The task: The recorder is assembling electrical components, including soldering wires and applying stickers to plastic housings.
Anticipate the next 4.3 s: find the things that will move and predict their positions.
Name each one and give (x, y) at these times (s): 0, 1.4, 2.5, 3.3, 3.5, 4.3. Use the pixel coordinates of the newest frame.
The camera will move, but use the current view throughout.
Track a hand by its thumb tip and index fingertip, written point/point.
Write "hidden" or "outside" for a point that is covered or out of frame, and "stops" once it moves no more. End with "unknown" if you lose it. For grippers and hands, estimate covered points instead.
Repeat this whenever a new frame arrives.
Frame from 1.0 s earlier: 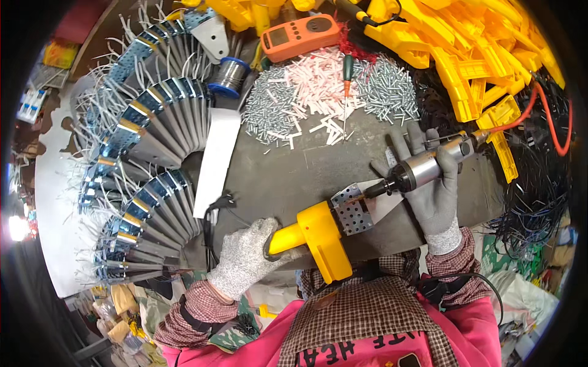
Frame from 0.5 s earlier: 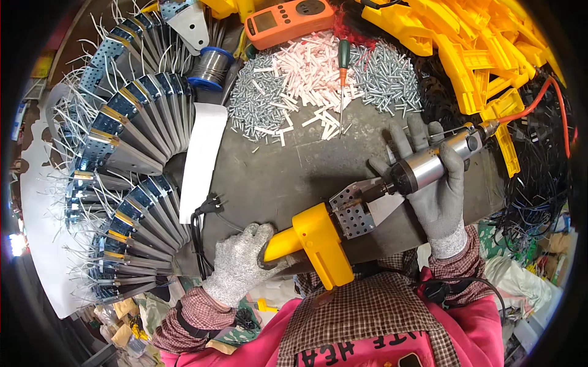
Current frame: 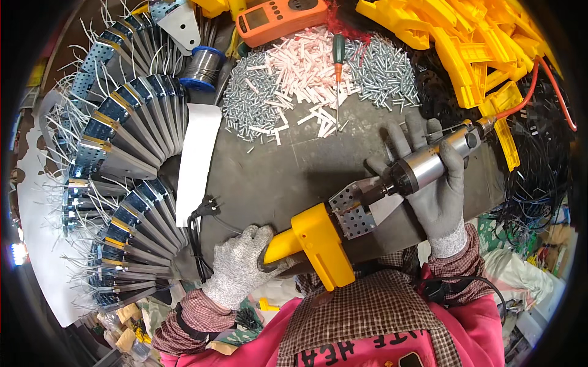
yellow-handled welding tool with metal plate: (317, 234) (319, 228) (315, 229) (329, 289) (327, 241) (305, 196)
silver pneumatic screwdriver: (426, 164) (439, 187) (438, 190) (541, 163) hidden hidden
black power cord with plug: (196, 236) (196, 236) (196, 236) (235, 21) outside hidden
left hand: (290, 261)/(270, 233) (290, 258)/(272, 231) (286, 257)/(267, 232) (291, 269)/(306, 239) (400, 192)/(386, 174) (192, 167)/(176, 141)
right hand: (450, 146)/(435, 123) (463, 175)/(450, 140) (465, 170)/(442, 141) (180, 148)/(172, 145) unknown

